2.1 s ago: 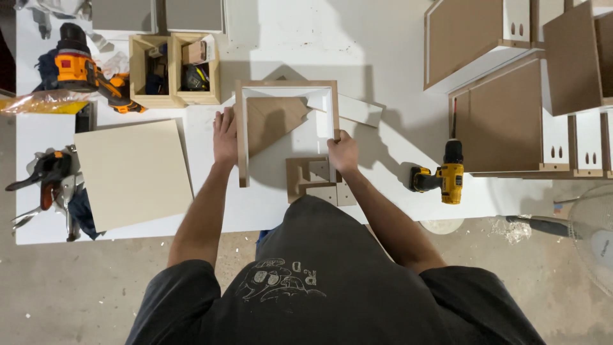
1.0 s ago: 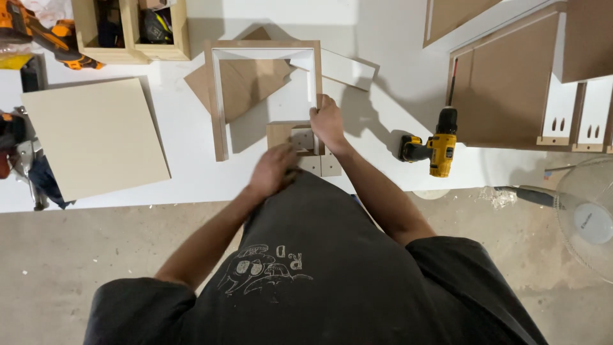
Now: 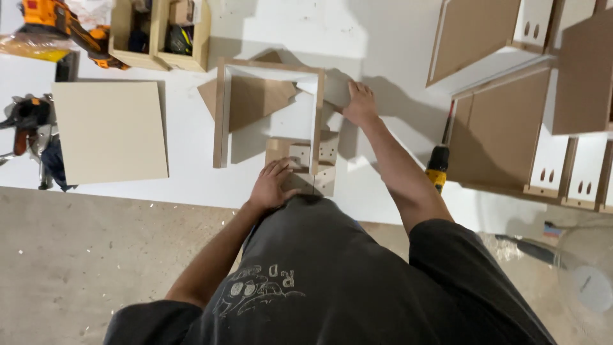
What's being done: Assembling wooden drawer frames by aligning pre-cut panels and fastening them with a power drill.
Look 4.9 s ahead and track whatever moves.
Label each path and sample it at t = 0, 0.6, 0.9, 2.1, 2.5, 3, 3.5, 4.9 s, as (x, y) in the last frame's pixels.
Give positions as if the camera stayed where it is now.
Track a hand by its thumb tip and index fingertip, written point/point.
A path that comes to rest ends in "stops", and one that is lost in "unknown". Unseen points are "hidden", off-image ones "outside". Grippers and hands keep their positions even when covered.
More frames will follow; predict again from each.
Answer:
three-sided wooden drawer frame: (270, 113) (265, 113) (265, 115) (265, 115) (265, 115) (266, 115) (265, 117) (257, 117)
narrow white panel with pocket holes: (334, 94) (349, 78) (362, 79) (259, 144) (258, 150) (260, 165) (261, 169) (272, 171)
left hand: (298, 192)/(291, 169) (324, 135)/(308, 119) (322, 128)/(303, 115) (226, 142)/(227, 130) (232, 145)/(228, 134) (229, 165)/(226, 158) (230, 169)/(228, 163) (300, 167)/(294, 159)
right hand: (332, 108)/(350, 82) (354, 100)/(369, 82) (365, 89)/(352, 89) (290, 154)/(290, 144) (287, 164)/(296, 162) (290, 171)/(291, 167) (289, 178)/(288, 171) (309, 143)/(322, 136)

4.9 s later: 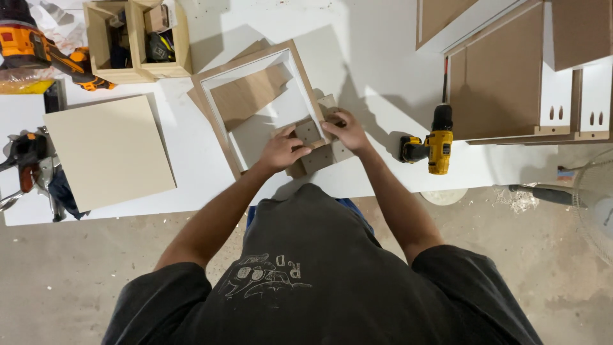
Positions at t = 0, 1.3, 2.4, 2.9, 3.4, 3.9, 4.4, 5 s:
narrow white panel with pocket holes: (285, 158) (297, 148) (309, 154) (310, 153) (307, 153) (302, 150) stops
wooden corner jig with blocks: (319, 141) (328, 123) stops
small dark screw: hidden hidden hidden hidden hidden hidden (362, 168) (319, 153)
left hand: (313, 149)/(304, 144) (322, 139)/(315, 135) (354, 146)/(348, 140) (358, 150)/(350, 145) (348, 150)/(342, 145) (348, 164)/(342, 161) (376, 157)/(368, 159) (350, 157)/(340, 156)
right hand: (319, 122)/(330, 114) (393, 141)/(396, 132) outside outside outside (371, 146)/(371, 141) (371, 169)/(382, 156) (412, 140)/(420, 141)

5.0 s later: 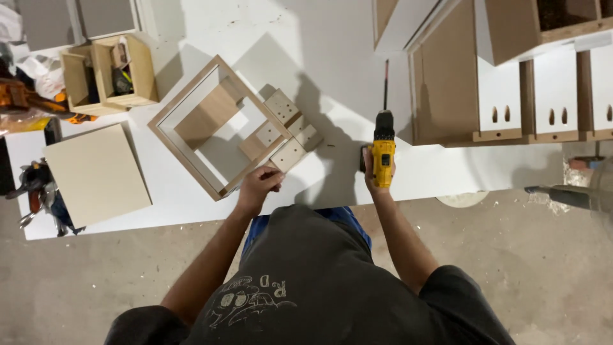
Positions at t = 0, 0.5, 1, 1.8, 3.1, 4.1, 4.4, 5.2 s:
yellow and black cordless drill: (383, 156) (307, 208) (301, 239) (328, 214) (332, 174) (332, 174) (332, 174) (324, 175)
small dark screw: (265, 170) (219, 160) (228, 165) (278, 133) (323, 78) (323, 78) (323, 78) (330, 96)
left hand: (284, 174)/(279, 173) (214, 158)/(215, 153) (216, 167)/(219, 165) (277, 133)/(278, 136) (267, 123)/(276, 118) (270, 150)/(300, 116) (275, 149)/(302, 118) (272, 148)/(304, 118)
right hand: (364, 151)/(373, 150) (290, 212)/(294, 222) (284, 239)/(278, 236) (318, 208)/(324, 201) (281, 160)/(298, 156) (280, 160)/(299, 156) (280, 160)/(297, 157) (317, 167)/(320, 169)

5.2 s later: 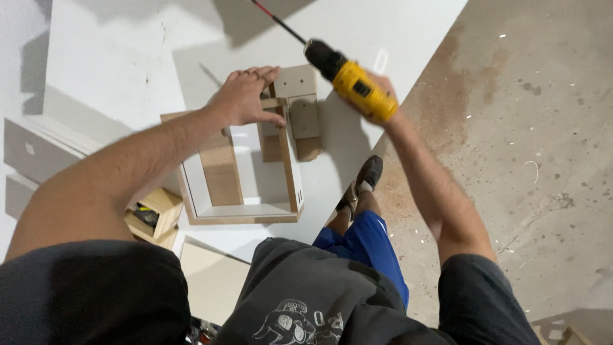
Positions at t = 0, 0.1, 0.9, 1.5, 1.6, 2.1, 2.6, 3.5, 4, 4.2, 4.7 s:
yellow and black cordless drill: (356, 85) (356, 119) (321, 212) (317, 203) (318, 202) (318, 199) (318, 200) (316, 197) (314, 196) (318, 204) (390, 227)
small dark screw: (263, 3) (266, 3) (289, 118) (288, 114) (288, 113) hidden hidden hidden hidden hidden hidden
left hand: (286, 126)/(279, 66) (287, 128)/(277, 69) (284, 124)/(277, 67) (286, 123)/(277, 70) (286, 124)/(283, 78) (284, 123)/(286, 95) (284, 123)/(286, 95) (282, 124)/(283, 96) (282, 124)/(282, 96) (283, 125)/(283, 97) (299, 82)/(298, 68)
right hand: (343, 90)/(348, 88) (365, 108)/(358, 116) (337, 205)/(330, 192) (334, 195)/(327, 185) (331, 195)/(327, 186) (329, 190)/(330, 189) (330, 190)/(330, 188) (328, 188)/(329, 187) (328, 188)/(327, 183) (332, 196)/(328, 186) (381, 222)/(390, 202)

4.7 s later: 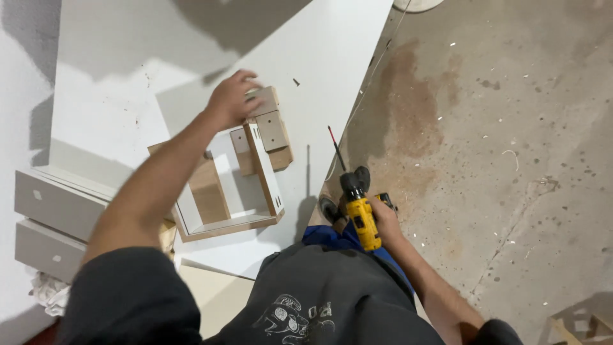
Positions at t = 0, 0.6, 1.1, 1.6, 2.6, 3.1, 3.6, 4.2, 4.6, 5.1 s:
yellow and black cordless drill: (361, 217) (386, 238) (377, 259) (360, 303) (315, 235) (310, 213) (307, 206) (301, 202) (298, 198) (297, 197)
small dark screw: (296, 82) (315, 124) (271, 197) (260, 215) (268, 143) (266, 127) (261, 129) (258, 129) hidden hidden
left hand: (263, 101)/(261, 91) (315, 129)/(317, 123) (269, 196)/(273, 189) (261, 217)/(263, 210) (245, 143)/(245, 104) (246, 137)/(251, 107) (247, 136)/(249, 109) (247, 137)/(252, 107) (249, 135)/(244, 110) (248, 136)/(241, 114)
right hand: (355, 216)/(361, 196) (373, 235)/(376, 222) (367, 253)/(365, 243) (356, 278)/(346, 261) (328, 219)/(317, 207) (320, 198)/(315, 190) (315, 193)/(310, 187) (309, 189)/(307, 183) (307, 186)/(303, 180) (306, 186)/(310, 188)

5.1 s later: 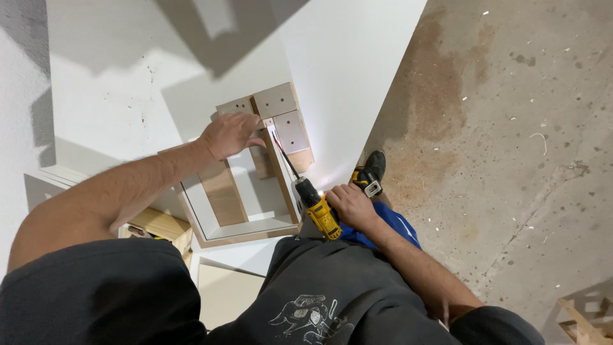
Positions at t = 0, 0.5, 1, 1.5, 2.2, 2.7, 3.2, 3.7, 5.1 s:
three-sided wooden drawer frame: (231, 185) (231, 186) (231, 186) (232, 189) (236, 180) (238, 188) (240, 180) (220, 183) (219, 192)
narrow white panel with pocket holes: (284, 175) (284, 176) (283, 176) (284, 180) (284, 178) (288, 181) (290, 166) (269, 194) (263, 210)
wooden corner jig with blocks: (274, 130) (274, 130) (274, 130) (274, 130) (274, 130) (274, 130) (274, 130) (275, 150) (278, 160)
yellow and black cordless drill: (320, 212) (320, 211) (319, 210) (319, 213) (372, 225) (356, 75) (329, 40) stops
left hand: (264, 145)/(256, 121) (264, 145)/(255, 123) (264, 145)/(256, 122) (266, 148)/(256, 124) (268, 146)/(260, 114) (293, 205)/(275, 197) (301, 184)/(290, 180) (274, 205)/(271, 199) (255, 195)/(237, 193)
right hand: (328, 197)/(332, 198) (327, 196)/(332, 198) (326, 195)/(332, 196) (331, 197)/(323, 188) (383, 210)/(381, 199) (337, 88)/(342, 64) (341, 90)/(358, 54) (299, 131)/(289, 119) (276, 155)/(272, 154)

